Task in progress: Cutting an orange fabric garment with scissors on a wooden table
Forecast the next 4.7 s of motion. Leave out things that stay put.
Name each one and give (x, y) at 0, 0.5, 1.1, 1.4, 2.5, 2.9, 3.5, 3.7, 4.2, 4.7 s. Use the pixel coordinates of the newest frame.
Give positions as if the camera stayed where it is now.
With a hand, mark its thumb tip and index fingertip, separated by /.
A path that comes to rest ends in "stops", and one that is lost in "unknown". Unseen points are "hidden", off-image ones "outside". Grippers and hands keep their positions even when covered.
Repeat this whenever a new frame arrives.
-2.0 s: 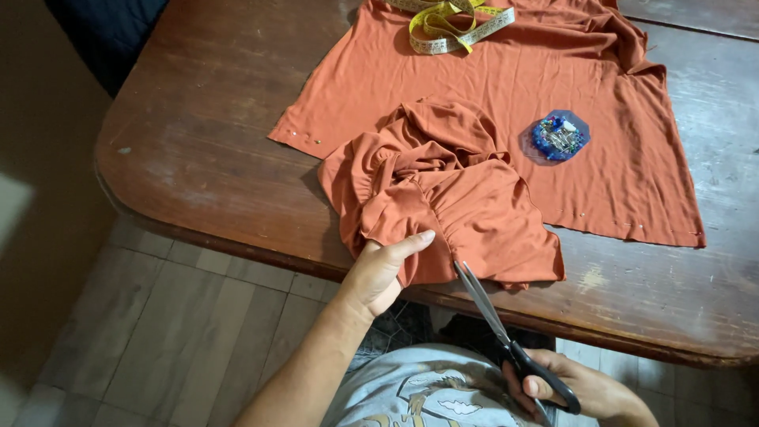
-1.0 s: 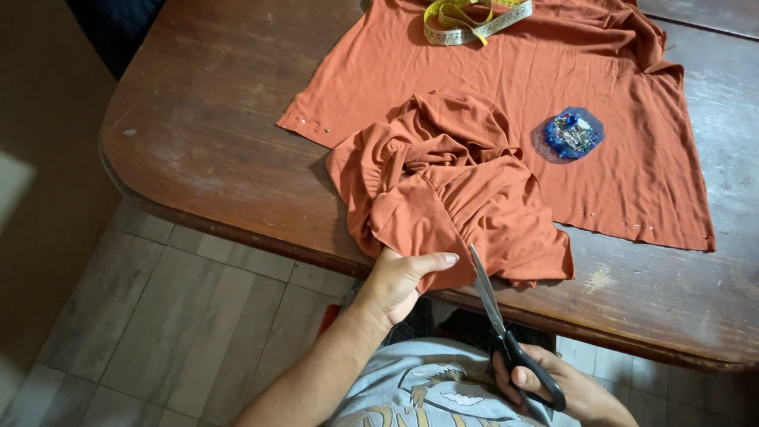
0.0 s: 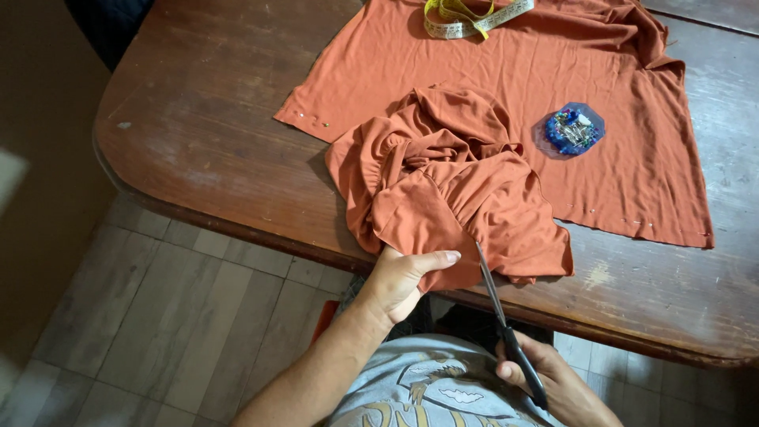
right hand: (495, 363)/(510, 369) (492, 361)/(514, 366) (501, 367)/(514, 380) (508, 370)/(514, 385) (517, 377)/(519, 389) (509, 374)/(515, 388) (508, 366)/(510, 382) (508, 368)/(515, 388) (512, 372)/(512, 389) (506, 362)/(504, 376)

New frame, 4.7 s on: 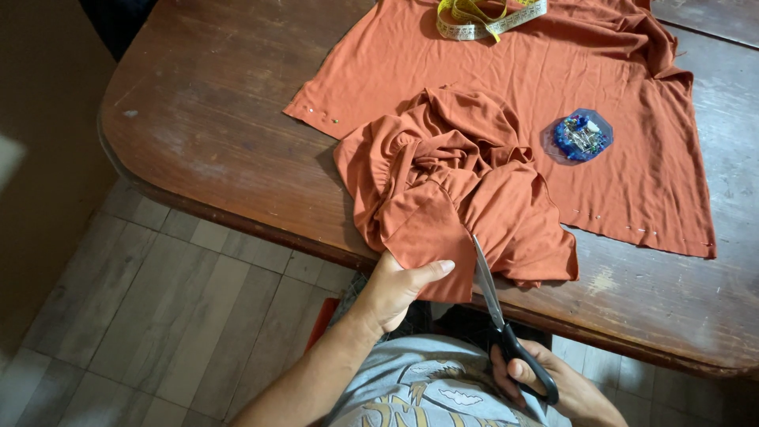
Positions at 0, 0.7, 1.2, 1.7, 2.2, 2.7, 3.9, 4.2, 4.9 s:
black-handled scissors: (502, 327) (503, 329) (497, 321) (500, 324) (503, 326) (510, 333) (535, 260) (506, 275) (503, 332)
left hand: (451, 267)/(449, 239) (450, 269)/(455, 240) (440, 256)/(443, 267) (437, 258)/(438, 262) (429, 259)/(421, 276) (444, 251)/(451, 236) (449, 219)/(460, 205) (445, 222)/(422, 248) (438, 242)/(428, 221)
right hand: (511, 364)/(507, 378) (517, 368)/(509, 382) (508, 359)/(500, 372) (509, 359)/(507, 375) (512, 363)/(513, 381) (517, 373)/(523, 398) (471, 311)/(501, 306) (464, 321)/(464, 307) (508, 371)/(508, 378)

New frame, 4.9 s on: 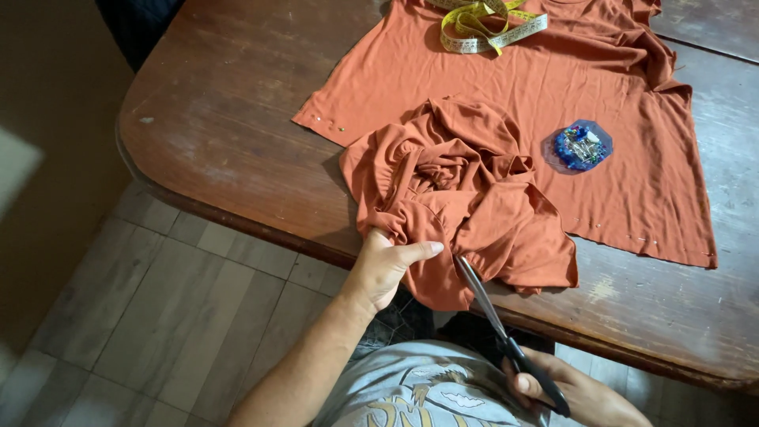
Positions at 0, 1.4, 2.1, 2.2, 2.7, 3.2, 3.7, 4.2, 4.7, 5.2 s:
black-handled scissors: (505, 339) (487, 319) (482, 310) (482, 310) (484, 309) (485, 309) (486, 312) stops
left hand: (441, 248)/(433, 227) (437, 252)/(421, 242) (437, 261)/(399, 244) (440, 261)/(414, 251) (448, 249)/(429, 243) (431, 239)/(396, 240) (427, 240)/(419, 228) (422, 243)/(394, 237) (423, 249)/(394, 234) (421, 252)/(391, 233)
right hand: (510, 377)/(511, 385) (498, 356)/(510, 377) (491, 348)/(497, 367) (491, 346)/(493, 365) (496, 346)/(497, 369) (500, 348)/(499, 373) (501, 349)/(503, 375) (499, 354)/(506, 380) (498, 355)/(504, 375) (492, 352)/(504, 366)

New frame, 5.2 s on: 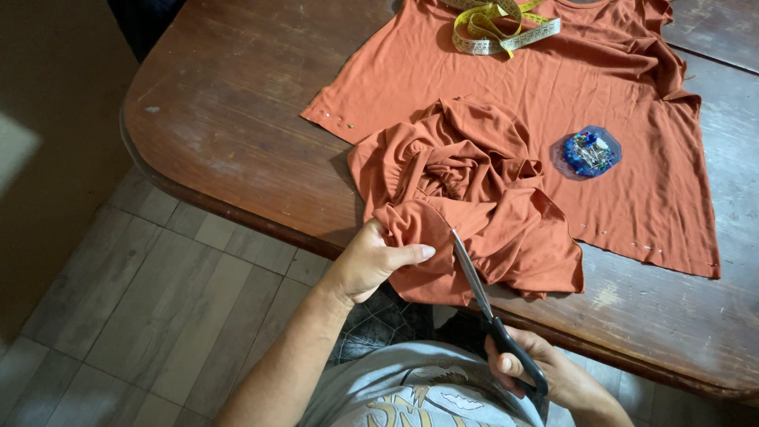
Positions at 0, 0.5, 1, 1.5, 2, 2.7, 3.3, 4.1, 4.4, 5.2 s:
black-handled scissors: (491, 319) (490, 319) (491, 319) (490, 320) (489, 324) (486, 325) (485, 311) (485, 297) stops
left hand: (428, 253)/(398, 233) (430, 254)/(406, 231) (431, 254)/(436, 221) (429, 254)/(418, 230) (446, 238)/(439, 232) (440, 239)/(431, 233) (436, 243)/(430, 233) (441, 246)/(431, 231) stops
right hand: (497, 356)/(508, 370) (497, 359)/(505, 370) (502, 363)/(507, 371) (499, 359)/(509, 369) (497, 364)/(506, 375) (506, 370)/(505, 385) (505, 353)/(502, 364) (494, 344)/(502, 347) (495, 353)/(491, 355) (492, 346)/(502, 356)

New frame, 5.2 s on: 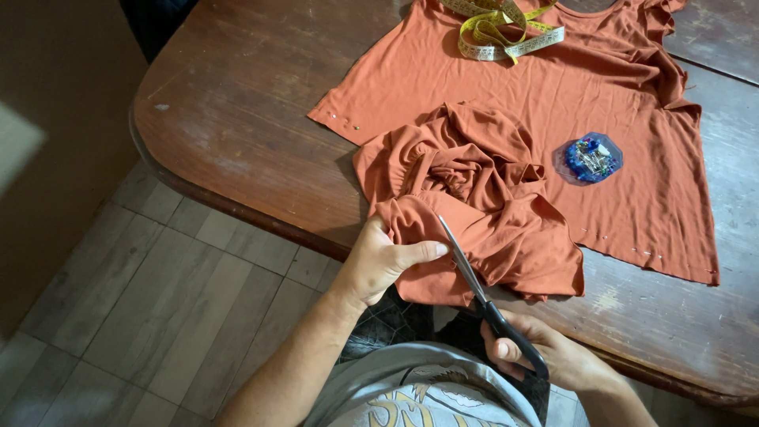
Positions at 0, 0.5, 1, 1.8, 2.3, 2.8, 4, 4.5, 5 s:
black-handled scissors: (485, 302) (483, 306) (484, 311) (488, 315) (491, 314) stops
left hand: (448, 248)/(439, 232) (450, 248)/(441, 237) (444, 250)/(423, 235) (434, 248)/(426, 226) (431, 250)/(426, 239) (435, 251)/(432, 244) (437, 253)/(431, 235) (434, 235)/(431, 231) (436, 240)/(431, 231)
right hand: (493, 346)/(503, 356) (493, 349)/(498, 359) (498, 355)/(502, 379) (514, 358)/(508, 378) (515, 353)/(510, 367) (519, 352)/(511, 367) (519, 357)/(516, 371) stops

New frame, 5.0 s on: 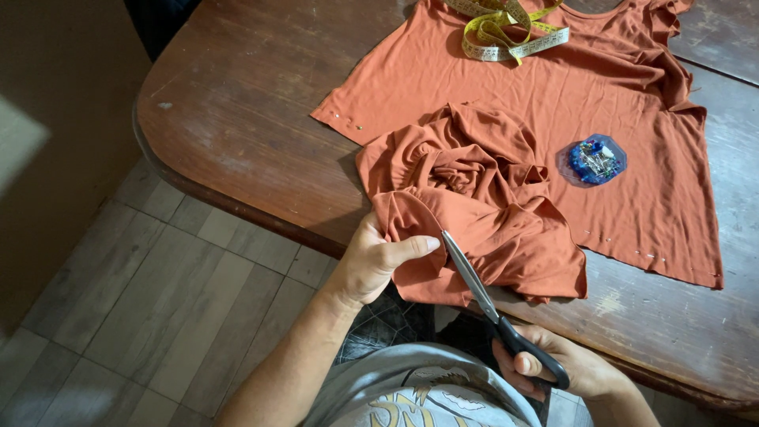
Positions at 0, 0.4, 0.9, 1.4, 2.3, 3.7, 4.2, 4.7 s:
left hand: (439, 241)/(434, 232) (435, 245)/(433, 235) (440, 252)/(436, 241) (443, 254)/(441, 241) stops
right hand: (520, 363)/(520, 376) (527, 368)/(519, 381) (529, 362)/(515, 374) (525, 358)/(515, 372) (511, 359)/(515, 365) (506, 360)/(510, 362) (507, 357)/(514, 368) (512, 356)/(513, 370)

